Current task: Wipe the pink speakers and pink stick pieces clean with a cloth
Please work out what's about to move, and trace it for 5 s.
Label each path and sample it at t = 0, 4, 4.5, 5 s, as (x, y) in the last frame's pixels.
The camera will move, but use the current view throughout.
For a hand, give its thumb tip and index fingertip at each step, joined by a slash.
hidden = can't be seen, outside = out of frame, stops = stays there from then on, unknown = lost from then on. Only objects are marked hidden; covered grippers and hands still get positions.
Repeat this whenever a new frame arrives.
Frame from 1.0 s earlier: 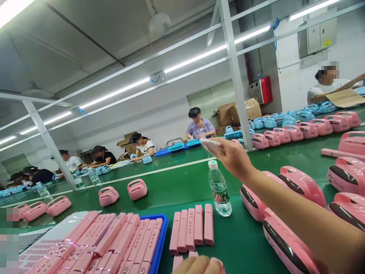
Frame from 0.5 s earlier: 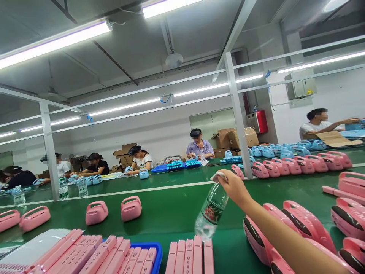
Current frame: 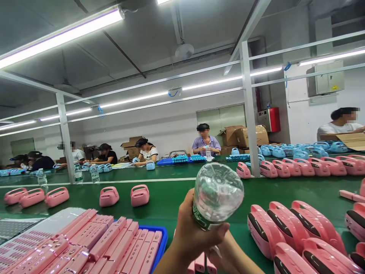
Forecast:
clear plastic bottle with green label: (217, 196) (229, 212) stops
white cloth: (216, 250) outside outside outside
left hand: (225, 226)/(211, 197) outside outside outside
right hand: (199, 208)/(192, 216) outside/(209, 271) outside outside

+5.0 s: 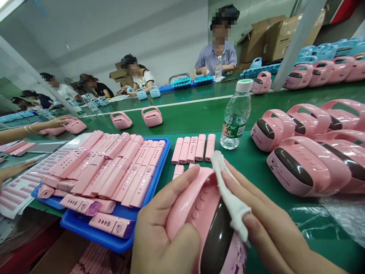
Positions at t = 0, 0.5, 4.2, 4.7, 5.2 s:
white cloth: (231, 198) (221, 231) (251, 228) (245, 232) (274, 189)
pink speaker with handle: (206, 225) (199, 212) (224, 211) (229, 212) (233, 214)
left hand: (197, 218)/(198, 173) (203, 215)/(205, 171) (230, 218)/(222, 177) unknown
right hand: (235, 222)/(220, 178) (226, 266)/(215, 208) (257, 240)/(244, 222) (252, 250)/(240, 210) (279, 199)/(264, 224)

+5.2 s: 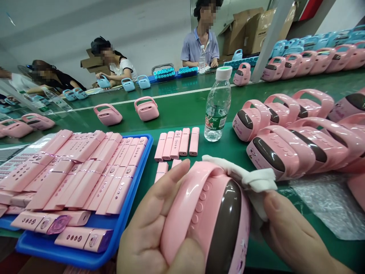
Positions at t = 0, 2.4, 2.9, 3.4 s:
white cloth: (251, 183) (224, 162) (201, 174) (231, 153)
pink speaker with handle: (208, 221) hidden hidden (203, 199)
right hand: (256, 193)/(242, 220) (235, 177)/(189, 160) (211, 179)/(182, 182) (240, 159)/(202, 147)

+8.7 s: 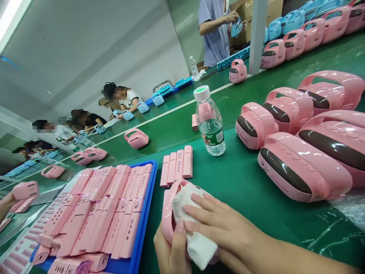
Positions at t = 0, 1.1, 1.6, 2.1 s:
white cloth: (194, 225) (190, 228) (219, 193) (214, 177)
pink speaker with handle: (177, 209) (192, 197) (180, 206) (207, 226)
left hand: (181, 218)/(176, 197) (166, 187)/(180, 176) (171, 184)/(185, 173) (179, 186)/(194, 175)
right hand: (208, 244)/(186, 217) outside/(185, 271) (224, 218)/(211, 178) (227, 174)/(203, 171)

